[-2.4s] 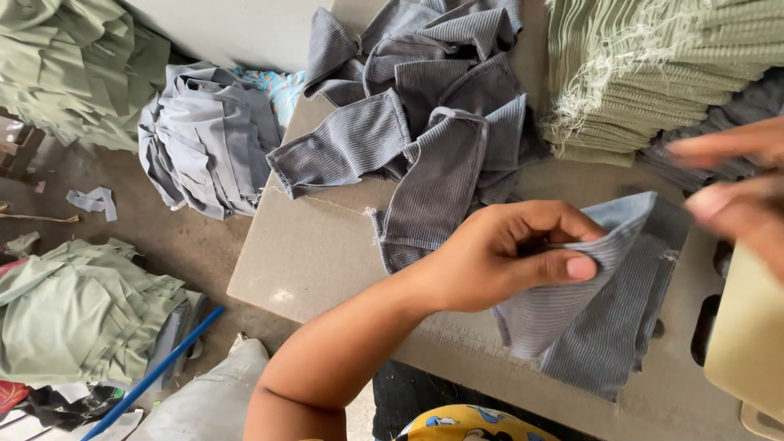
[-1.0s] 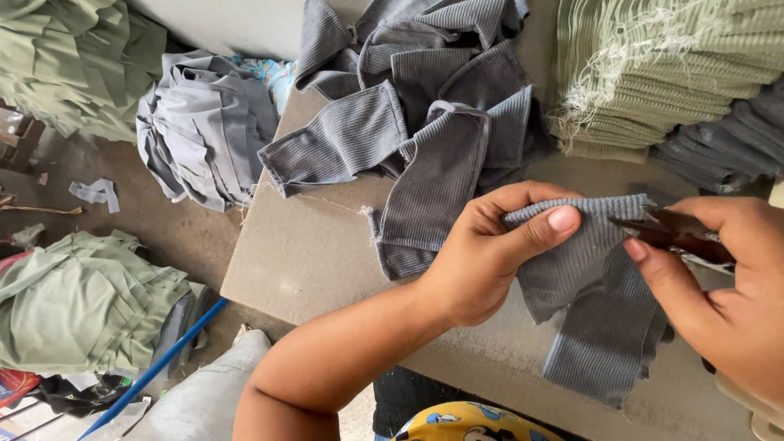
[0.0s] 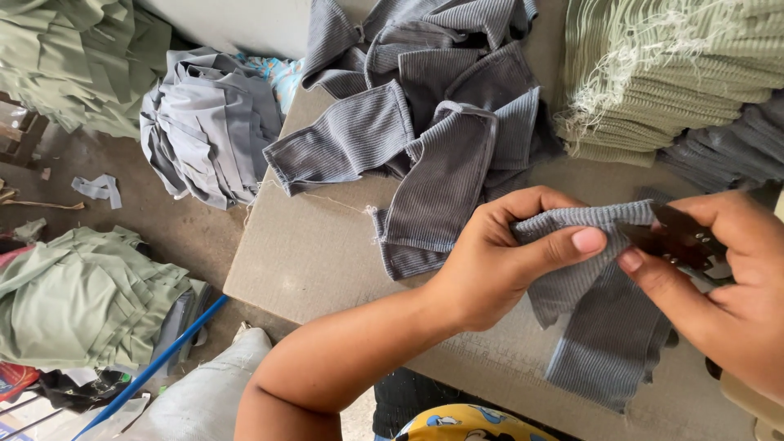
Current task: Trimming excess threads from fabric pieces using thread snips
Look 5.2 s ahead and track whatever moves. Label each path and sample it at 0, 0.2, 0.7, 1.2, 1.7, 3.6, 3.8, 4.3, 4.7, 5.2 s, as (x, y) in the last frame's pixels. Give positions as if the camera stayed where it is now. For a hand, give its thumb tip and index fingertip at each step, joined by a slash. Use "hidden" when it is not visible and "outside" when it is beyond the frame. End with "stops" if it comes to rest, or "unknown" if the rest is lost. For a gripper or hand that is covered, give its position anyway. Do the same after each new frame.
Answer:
gray ribbed fabric piece: (581, 260) (582, 260) (584, 260) (598, 257) (595, 254) (601, 230) (593, 224) (586, 231) (595, 238) (588, 237)
dark metal thread snips: (680, 243) (681, 243) (686, 249) (735, 281) (755, 259) (677, 349) (667, 342) (673, 327) (677, 326) (681, 324)
left hand: (594, 239)/(583, 236) (592, 238)/(581, 235) (598, 243)/(582, 237) (602, 239)/(575, 242) (604, 241)/(588, 238) (612, 271)/(609, 264) (595, 252)/(604, 249) (604, 262)/(602, 256) (601, 270)/(603, 267) (597, 268)/(611, 265)
right hand: (629, 256)/(649, 223) (630, 256)/(649, 223) (631, 262)/(654, 229) (644, 250)/(645, 236) (690, 270)/(674, 271) (662, 274)/(651, 263) (666, 278)/(635, 259) (647, 264)/(636, 247) (741, 299)/(738, 299) (646, 268)/(634, 254)

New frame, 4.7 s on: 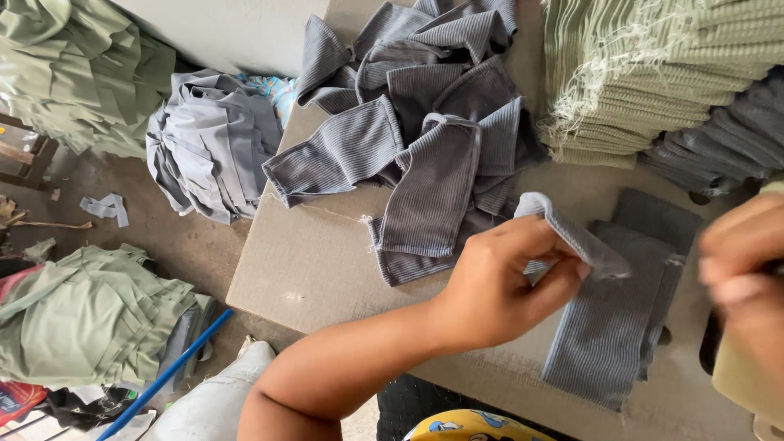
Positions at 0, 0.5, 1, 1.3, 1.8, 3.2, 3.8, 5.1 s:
gray ribbed fabric piece: (573, 238) (567, 237) (581, 242) (582, 249) (568, 242) (606, 280) (597, 268) (571, 249)
dark metal thread snips: (650, 318) (654, 316) (678, 311) (692, 308) (681, 319) (667, 281) hidden hidden
left hand: (580, 268)/(582, 265) (576, 266)/(588, 263) (584, 278)/(593, 271) (600, 282)/(594, 280) (593, 281)/(590, 272) (595, 289)/(596, 297) (586, 273)/(578, 286) (505, 230)/(557, 212)
right hand: (715, 293)/(712, 293) (620, 265)/(609, 251) (743, 270)/(729, 280) (626, 271)/(616, 258) (621, 275)/(614, 265) (641, 297)/(652, 270) (683, 268)/(674, 228) unknown

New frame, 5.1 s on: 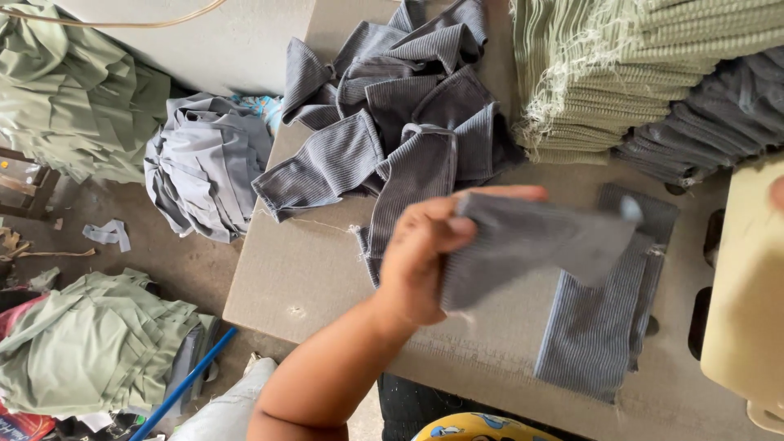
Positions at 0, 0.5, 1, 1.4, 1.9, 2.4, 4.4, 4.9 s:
gray ribbed fabric piece: (533, 245) (379, 268) (402, 298) (353, 295) (544, 255) (550, 252) (558, 239) (529, 256)
dark metal thread snips: hidden hidden hidden (533, 273) hidden hidden hidden (678, 213)
left hand: (469, 230)/(519, 210) (297, 275)/(299, 294) (387, 272)/(380, 250) (454, 281)/(439, 273) (545, 220)/(527, 241) (537, 205)/(542, 220) (497, 195)/(508, 210) (518, 199)/(535, 209)

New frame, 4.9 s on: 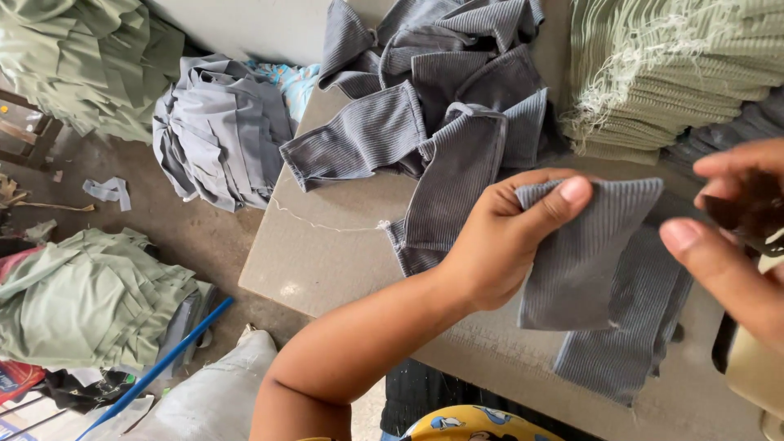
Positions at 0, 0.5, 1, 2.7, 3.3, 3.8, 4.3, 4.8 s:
gray ribbed fabric piece: (586, 251) (589, 242) (589, 241) (577, 227) (659, 209) (606, 217) (589, 206) (583, 216)
dark metal thread snips: (747, 220) (683, 219) (684, 218) hidden hidden (724, 256) (658, 253) (668, 255)
left hand: (582, 189)/(597, 201) (583, 194)/(606, 197) (581, 195)/(604, 198) (588, 202)/(562, 218) (588, 218)/(549, 209) (606, 246)/(615, 235) (604, 243)/(609, 234) (609, 257)/(613, 241)
right hand: (669, 225)/(698, 173) (647, 231)/(666, 195) (648, 231)/(664, 196) unknown

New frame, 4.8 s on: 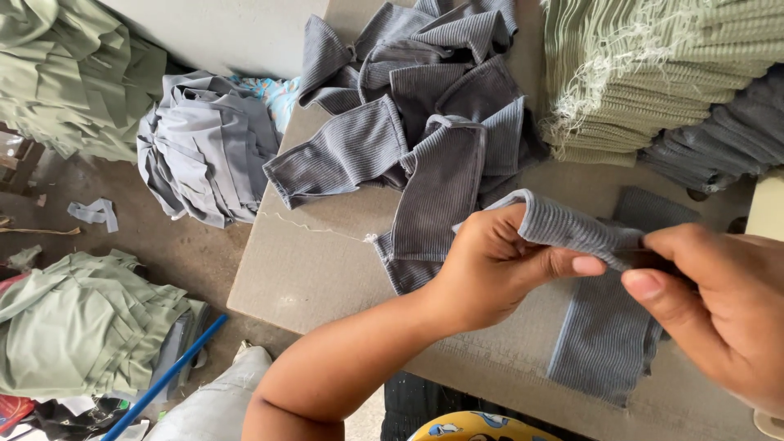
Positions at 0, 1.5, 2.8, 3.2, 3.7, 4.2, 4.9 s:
gray ribbed fabric piece: (564, 228) (570, 240) (572, 229) (570, 227) (570, 227) (606, 284) (586, 255)
dark metal thread snips: (649, 261) (632, 269) (653, 263) (660, 273) (732, 290) (738, 242) (676, 239)
left hand: (591, 268)/(594, 251) (592, 270)/(575, 268) (579, 264)/(577, 239) (577, 263)/(572, 240) (580, 254)/(587, 243) (593, 263)/(593, 203) (564, 220)/(584, 232)
right hand: (636, 280)/(639, 266) (625, 285)/(614, 274) (644, 280)/(627, 271) (630, 288)/(612, 262) (641, 305)/(686, 248) (666, 261)/(646, 259) (642, 257)/(665, 216)

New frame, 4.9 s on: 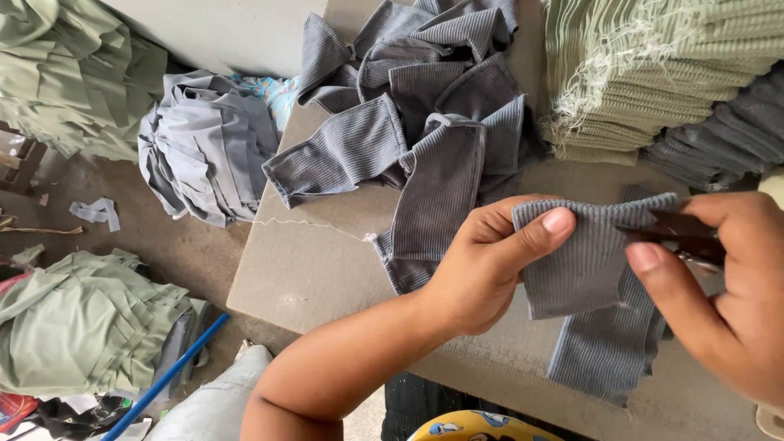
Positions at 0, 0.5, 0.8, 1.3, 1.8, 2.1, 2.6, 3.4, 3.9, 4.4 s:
gray ribbed fabric piece: (586, 255) (585, 252) (588, 257) (584, 252) (589, 269) (588, 268) (602, 269) (589, 253) (598, 252) (610, 267)
dark metal thread snips: (677, 238) (671, 237) (670, 234) (671, 237) (717, 246) (701, 284) (683, 265) (659, 239) (716, 245) (776, 253)
left hand: (564, 220)/(584, 231) (567, 224)/(578, 245) (574, 230)/(582, 250) (567, 224)/(587, 239) (587, 245)/(595, 235) (597, 261)/(607, 237) (592, 251)/(600, 242) (576, 233)/(572, 239) (580, 239)/(574, 242) (593, 253)/(592, 260)
right hand: (643, 257)/(667, 215) (637, 252)/(663, 213) (639, 248)/(663, 219) (635, 251)/(660, 220) (648, 257)/(680, 217) (629, 251)/(636, 227) (724, 270)/(764, 293) (626, 254)/(653, 225) (652, 263)/(682, 219) (685, 228)/(683, 216)

